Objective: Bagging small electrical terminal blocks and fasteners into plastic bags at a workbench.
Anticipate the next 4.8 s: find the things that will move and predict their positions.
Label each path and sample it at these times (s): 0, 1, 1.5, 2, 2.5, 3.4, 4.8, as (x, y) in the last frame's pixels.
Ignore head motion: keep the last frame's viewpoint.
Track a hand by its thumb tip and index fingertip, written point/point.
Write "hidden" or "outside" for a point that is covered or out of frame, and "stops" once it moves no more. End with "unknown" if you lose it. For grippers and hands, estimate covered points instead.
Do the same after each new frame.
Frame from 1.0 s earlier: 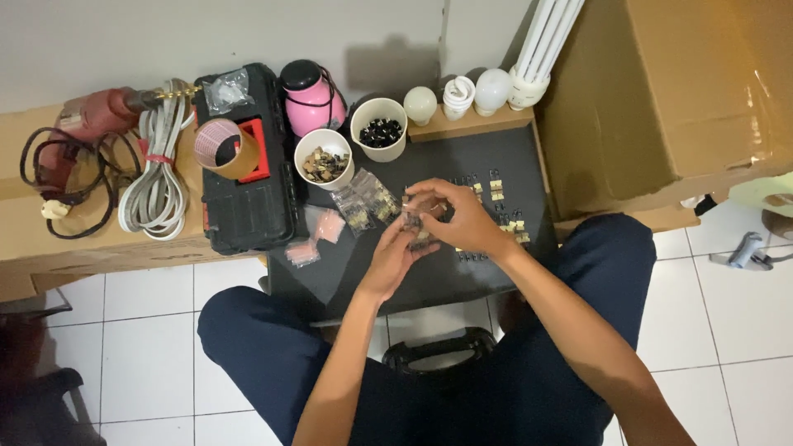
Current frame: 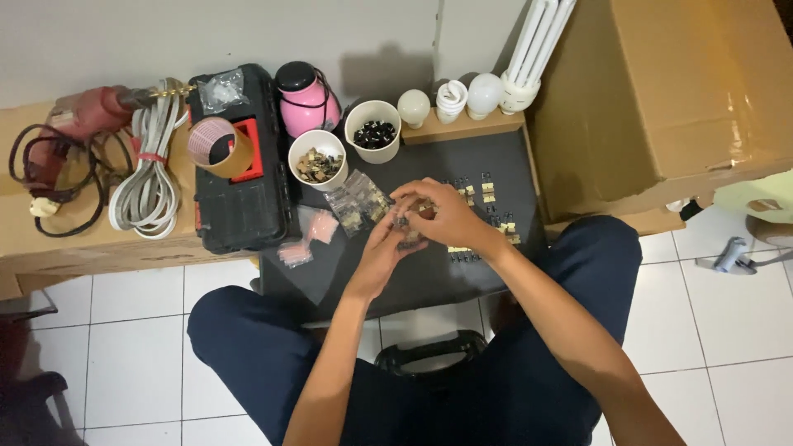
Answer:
small clear bag filled with terminal parts: (406, 223) (403, 220) (401, 219) (403, 219) (401, 219) (404, 214) (352, 215)
left hand: (409, 226)/(407, 195) (404, 205)/(420, 197) (406, 199)/(416, 213) (400, 209)/(407, 211) (402, 201)/(410, 204) (400, 201)/(408, 200) (339, 209)/(339, 202)
right hand: (407, 217)/(391, 199) (405, 208)/(405, 206) (407, 211)/(408, 211) (407, 207)/(404, 205) (406, 206)/(403, 208) (405, 203)/(401, 201) (356, 206)/(359, 201)

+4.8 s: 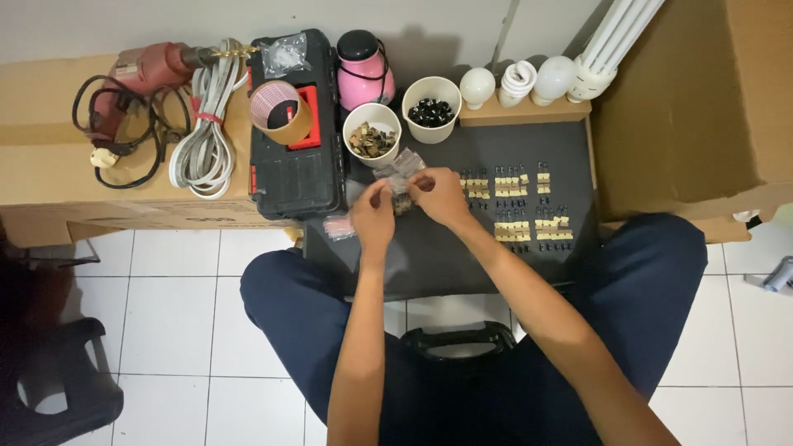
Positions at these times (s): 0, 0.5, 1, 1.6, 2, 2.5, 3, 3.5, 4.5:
small empty clear zip bag: hidden hidden (355, 211) (394, 206) (448, 210) (465, 218) (462, 221) (455, 214) (472, 205)
left hand: (386, 188)/(385, 180) (387, 221)/(368, 215) (379, 225)/(360, 218) (381, 215)/(383, 211) (426, 198)/(428, 191) (460, 210)/(453, 199) (461, 220)/(445, 204) (459, 221)/(444, 198) (463, 215)/(447, 206)
right hand: (405, 186)/(408, 181) (384, 196)/(384, 192) (362, 204)/(360, 202) (403, 201)/(400, 197) (469, 199)/(457, 191) (483, 200)/(476, 185) (477, 219)/(468, 212) (465, 222)/(461, 225) (495, 197)/(485, 193)

